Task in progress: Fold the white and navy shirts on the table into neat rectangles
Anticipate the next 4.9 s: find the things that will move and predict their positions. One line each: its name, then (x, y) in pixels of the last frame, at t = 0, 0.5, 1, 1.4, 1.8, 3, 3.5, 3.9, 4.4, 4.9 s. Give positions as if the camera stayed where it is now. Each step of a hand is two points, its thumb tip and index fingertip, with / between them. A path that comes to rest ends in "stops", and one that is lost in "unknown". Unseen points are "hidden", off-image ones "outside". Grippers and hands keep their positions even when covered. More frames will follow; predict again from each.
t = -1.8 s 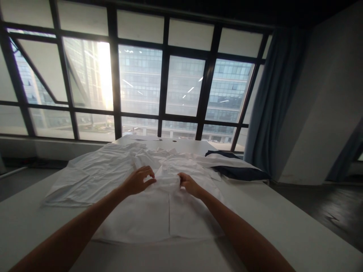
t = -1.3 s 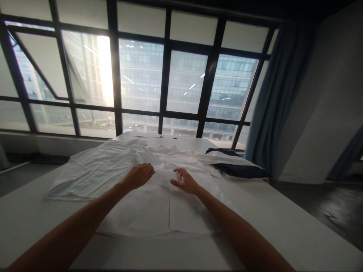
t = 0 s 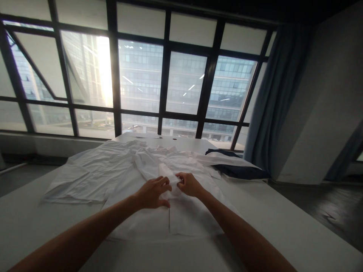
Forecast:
left hand: (170, 206)/(170, 191) (167, 190)/(166, 192) (161, 188)/(164, 189) (159, 182)/(156, 182) (145, 181)/(146, 179) (143, 158)/(140, 159) (153, 150)/(153, 151) (155, 151)/(153, 149) (154, 148)/(153, 148) (157, 154)/(155, 151)
right hand: (179, 184)/(174, 180) (182, 195)/(174, 189) (185, 183)/(179, 184) (175, 193)/(178, 186) (182, 182)/(185, 179) (199, 200)/(200, 193) (188, 180)/(192, 179) (192, 186)/(192, 181) (192, 182)/(191, 181) (180, 201)/(174, 183)

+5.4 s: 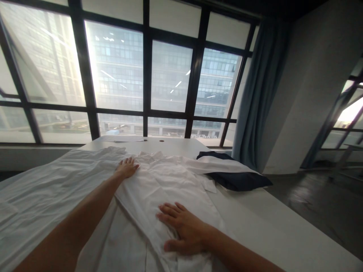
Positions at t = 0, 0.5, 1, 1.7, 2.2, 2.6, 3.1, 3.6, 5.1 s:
white long-sleeved shirt: (162, 206) (161, 206) (159, 202) (146, 214) (142, 221) (142, 222) (143, 219) (141, 223) (151, 203)
right hand: (162, 249)/(156, 214) (216, 162)/(221, 170) (217, 140)/(221, 134) (157, 221)/(153, 208) (166, 210)/(164, 202) (169, 216)/(165, 212) (164, 222)/(160, 209) (141, 231)/(136, 226) (166, 167)/(167, 164)

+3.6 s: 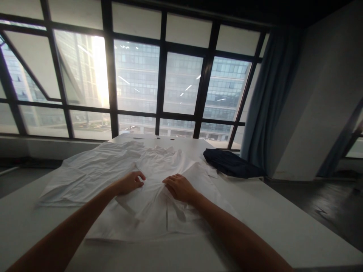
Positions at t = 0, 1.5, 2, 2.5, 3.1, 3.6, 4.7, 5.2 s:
white long-sleeved shirt: (164, 184) (166, 182) (165, 183) (164, 185) (165, 182) (164, 180) (163, 181) (172, 181)
left hand: (145, 185)/(144, 182) (161, 164)/(161, 162) (160, 163)/(160, 161) (149, 153)/(147, 156) (155, 157)/(152, 154) (139, 170)/(136, 164) (125, 188)/(116, 187) unknown
right hand: (165, 186)/(161, 184) (177, 157)/(179, 156) (175, 156)/(181, 151) (181, 152)/(184, 152) (175, 158)/(176, 154) (177, 174)/(177, 167) (174, 195)/(173, 180) (189, 176)/(188, 177)

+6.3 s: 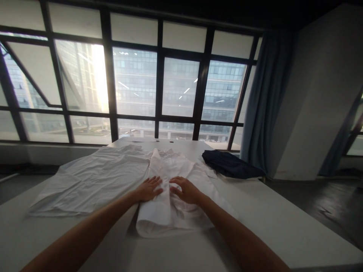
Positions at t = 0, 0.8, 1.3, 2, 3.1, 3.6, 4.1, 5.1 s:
white long-sleeved shirt: (175, 185) (175, 185) (172, 185) (177, 184) (177, 184) (176, 183) (167, 183) (173, 184)
left hand: (161, 190)/(163, 182) (157, 187)/(160, 180) (160, 169)/(160, 165) (160, 157)/(159, 155) (165, 191)/(163, 182) (162, 193)/(162, 183) (162, 193)/(163, 184) (192, 200)/(188, 193)
right hand: (170, 189)/(168, 184) (152, 231)/(135, 225) (155, 203)/(149, 190) (159, 203)/(153, 185) (199, 173)/(201, 171) (201, 177)/(199, 177) (171, 191)/(168, 179) (212, 192)/(203, 173)

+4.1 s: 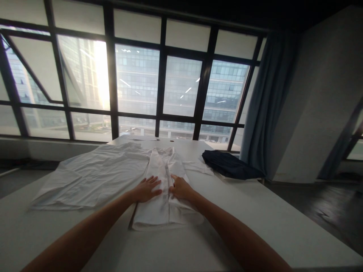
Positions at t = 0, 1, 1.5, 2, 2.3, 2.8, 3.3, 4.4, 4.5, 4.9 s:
left hand: (161, 191)/(162, 182) (191, 199)/(187, 192) (186, 198)/(185, 198) (186, 200)/(185, 197) (189, 210)/(187, 201) (188, 209)/(187, 204) (191, 210)/(186, 208) (195, 211)/(195, 205) (198, 212)/(199, 203) (199, 213)/(204, 202)
right hand: (170, 189)/(167, 177) (210, 191)/(203, 172) (197, 203)/(195, 197) unknown

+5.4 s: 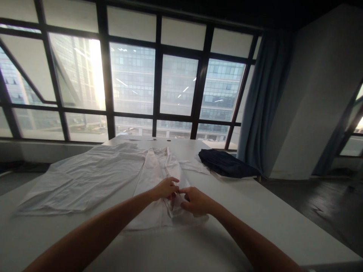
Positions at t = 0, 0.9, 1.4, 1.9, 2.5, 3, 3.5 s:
left hand: (182, 188)/(179, 181) (171, 192)/(176, 193) (185, 212)/(184, 205) (187, 208)/(190, 205) (191, 208)/(196, 202) (177, 201)/(179, 196) (169, 188)/(170, 180)
right hand: (185, 205)/(178, 202) (189, 210)/(181, 204) (204, 180)/(206, 190) (202, 190)/(205, 190) (202, 182)/(210, 187) (181, 202)/(190, 203) (173, 227)/(176, 226)

